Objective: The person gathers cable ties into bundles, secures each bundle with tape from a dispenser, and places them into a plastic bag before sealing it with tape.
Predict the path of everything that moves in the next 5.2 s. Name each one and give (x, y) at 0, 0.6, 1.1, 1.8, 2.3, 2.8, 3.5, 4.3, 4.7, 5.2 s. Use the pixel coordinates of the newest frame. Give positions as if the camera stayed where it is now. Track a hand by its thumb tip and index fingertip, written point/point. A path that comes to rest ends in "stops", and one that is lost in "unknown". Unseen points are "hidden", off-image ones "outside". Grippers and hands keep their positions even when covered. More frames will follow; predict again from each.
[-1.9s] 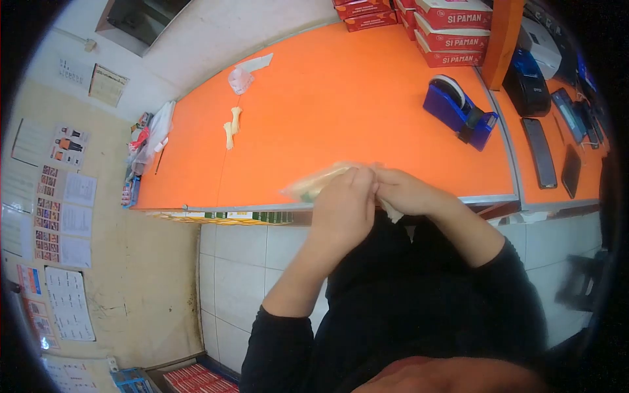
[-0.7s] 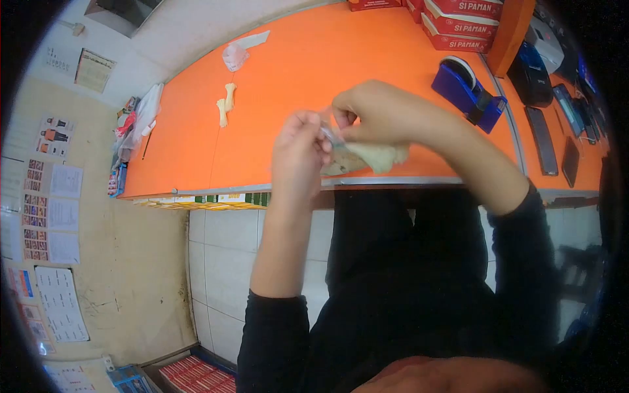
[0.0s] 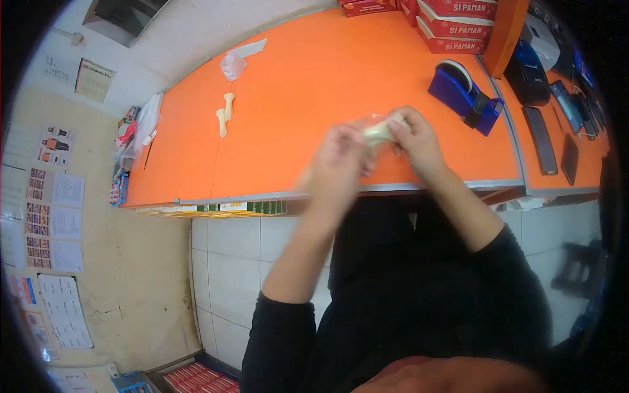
clear plastic bag of cream bone-shaped pieces: (349, 155) (366, 182) (359, 177) (376, 173) (393, 171) (403, 163) (406, 174) (414, 166) (398, 151) (383, 139)
cream bone-shaped piece: (381, 131) (400, 191) (405, 178) (409, 189) (411, 196) (420, 184) (405, 199) (421, 188) (412, 170) hidden
left hand: (359, 134)/(360, 139) (396, 218)/(392, 218) (379, 206)/(376, 204) (406, 211)/(404, 208) (365, 191)/(370, 175) (384, 195)/(385, 169) (380, 179)/(391, 146) (399, 164)/(397, 142) (432, 197)/(421, 188) (398, 172)/(382, 167)
right hand: (387, 129)/(386, 119) (413, 206)/(416, 193) (415, 194)/(423, 179) (408, 201)/(415, 196) (424, 209)/(425, 195) (431, 197)/(436, 184) (421, 211)/(421, 204) (436, 202)/(439, 195) (436, 187)/(430, 166) (406, 191)/(396, 181)

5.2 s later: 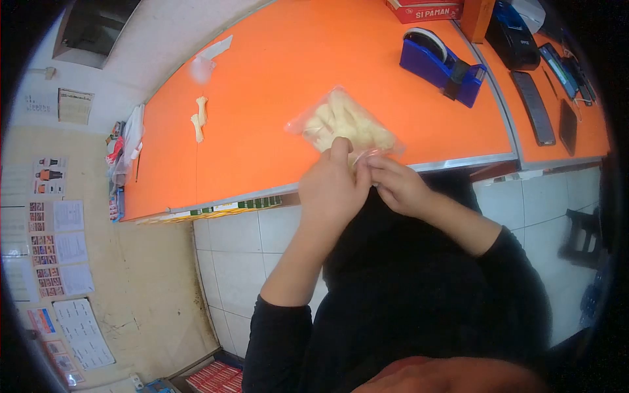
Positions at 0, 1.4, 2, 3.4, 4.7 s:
clear plastic bag of cream bone-shaped pieces: (344, 128) (340, 124) (267, 149) (257, 135) (313, 168)
cream bone-shaped piece: (198, 128) (198, 128) (198, 128) (312, 32) hidden
cream bone-shaped piece: (201, 110) (201, 110) (201, 110) (313, 32) (383, 69)
left hand: (364, 162)/(345, 158) (363, 154)/(358, 150) (301, 167)/(295, 161) (278, 147)/(263, 132) (351, 169)/(345, 172)
right hand: (379, 180)/(365, 171) (370, 162)/(362, 146) (310, 160)/(287, 145) (306, 50)/(309, 41) (358, 178)/(354, 164)

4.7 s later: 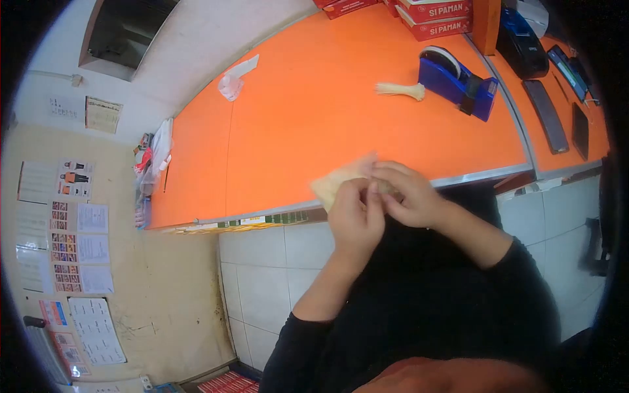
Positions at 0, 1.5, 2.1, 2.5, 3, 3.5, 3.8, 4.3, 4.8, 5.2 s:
clear plastic bag of cream bone-shaped pieces: (340, 183) (370, 152) (381, 152) (379, 153) (383, 154) (383, 155) (395, 161) (393, 151) (398, 130) (412, 151)
cream bone-shaped piece: (401, 90) (411, 174) hidden hidden hidden hidden hidden hidden hidden hidden
left hand: (374, 184)/(368, 187) (407, 176)/(403, 173) (409, 193)/(408, 189) (403, 184)/(397, 183) (424, 196)/(421, 194) (423, 191)/(420, 189) (384, 195)/(378, 168) (386, 191)/(397, 183) (378, 127)/(368, 100) (401, 149)/(401, 140)
right hand: (381, 193)/(377, 179) (397, 176)/(398, 168) (403, 166)/(421, 155) (404, 209)/(402, 195) (400, 197)/(390, 161) (400, 190)/(388, 154) (437, 202)/(417, 176) (451, 186)/(442, 159) (422, 149)/(422, 114) (417, 152)/(414, 138)

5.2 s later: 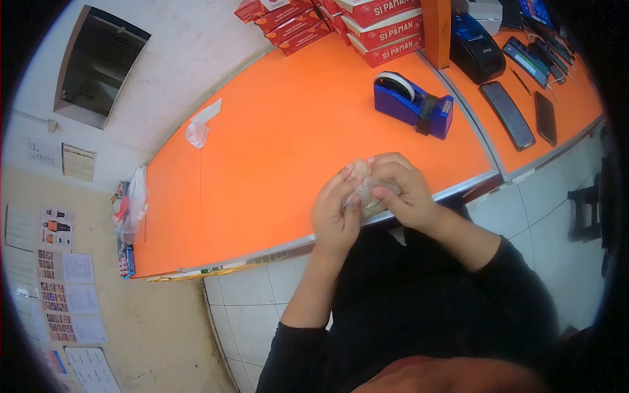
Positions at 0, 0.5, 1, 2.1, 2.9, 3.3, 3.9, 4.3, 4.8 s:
clear plastic bag of cream bone-shaped pieces: (368, 191) (376, 193) (365, 178) (365, 184) (385, 172) (388, 168) (385, 170) (388, 167) (397, 174)
left hand: (357, 191)/(356, 181) (353, 201)/(353, 194) (362, 192)/(361, 189) (361, 230)/(368, 225) (372, 214)/(370, 208) (380, 211)/(361, 197) (401, 209)/(396, 190) (404, 202)/(402, 197) (395, 184)/(390, 180)
right hand: (372, 192)/(368, 177) (383, 153)/(370, 157) (372, 176)/(374, 169) (413, 214)/(402, 207) (380, 220)/(379, 212) (387, 198)/(390, 192) (409, 182)/(413, 181) (411, 188)/(412, 181) (427, 216)/(425, 199)

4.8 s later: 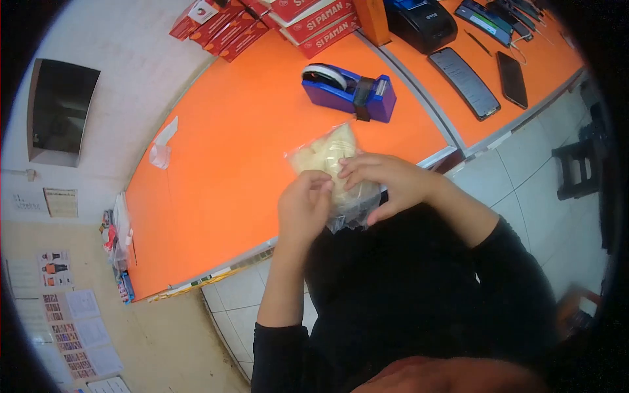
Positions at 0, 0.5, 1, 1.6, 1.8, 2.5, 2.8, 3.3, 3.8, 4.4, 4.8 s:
clear plastic bag of cream bone-shaped pieces: (333, 172) (347, 191) (347, 191) (327, 173) (329, 174) (332, 170) (315, 173) (325, 243) (341, 280) (347, 282) (349, 276)
short strip of clear tape: hidden hidden hidden hidden hidden (340, 226) (322, 185) (310, 159) (312, 237) (312, 233) (314, 229)
left hand: (329, 184)/(324, 181) (364, 110)/(361, 98) (360, 110)/(359, 99) (331, 227)/(330, 212) (327, 224)/(332, 216) (321, 207)/(310, 203) (332, 215)/(316, 201) (276, 223)/(288, 216) (303, 267)/(310, 266) (330, 266)/(325, 259) (341, 286)/(327, 264)
right hand: (367, 213)/(361, 195) (373, 85)/(378, 87) (419, 87)/(429, 89) (367, 217)/(338, 217) (371, 210)/(342, 206) (343, 225)/(319, 206) (312, 210)/(302, 172) (324, 214)/(313, 159) (333, 264)/(311, 239) (332, 264)/(311, 235) (335, 257)/(316, 228)

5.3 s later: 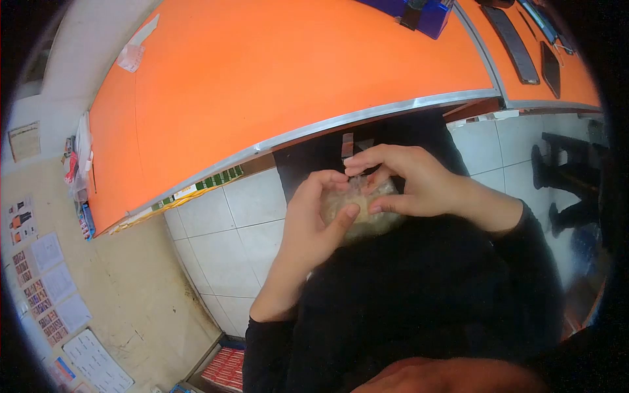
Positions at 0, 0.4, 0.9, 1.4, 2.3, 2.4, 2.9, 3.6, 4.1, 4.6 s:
clear plastic bag of cream bone-shaped pieces: (365, 208) (375, 213) (378, 221) (374, 220) (286, 24) (286, 24) (286, 24) (286, 24) (281, 35) (261, 72)
blue tape dispenser: (411, 11) (411, 11) (411, 11) (411, 11) (411, 11) (411, 11) (434, 1) (447, 2) stops
short strip of clear tape: (348, 146) (363, 154) (370, 208) hidden hidden hidden hidden hidden hidden hidden
long strip of clear tape: hidden hidden hidden hidden hidden hidden (484, 94) (461, 76) (308, 48) (212, 89)
left hand: (355, 206)/(344, 181) (369, 213)/(368, 209) (373, 228)/(357, 169) (368, 245)/(365, 226) (363, 96)/(331, 45) (435, 49)/(438, 51) (457, 22)/(470, 42) (440, 25)/(439, 22) (257, 26)/(244, 23) (207, 68)/(244, 34)
right hand: (375, 212)/(351, 161) (394, 181)/(379, 166) (377, 218)/(392, 197) (367, 199)/(378, 217) outside outside/(433, 0) (497, 145)/(483, 140) (484, 122)/(473, 126) (325, 46)/(341, 48) (274, 53)/(329, 41)

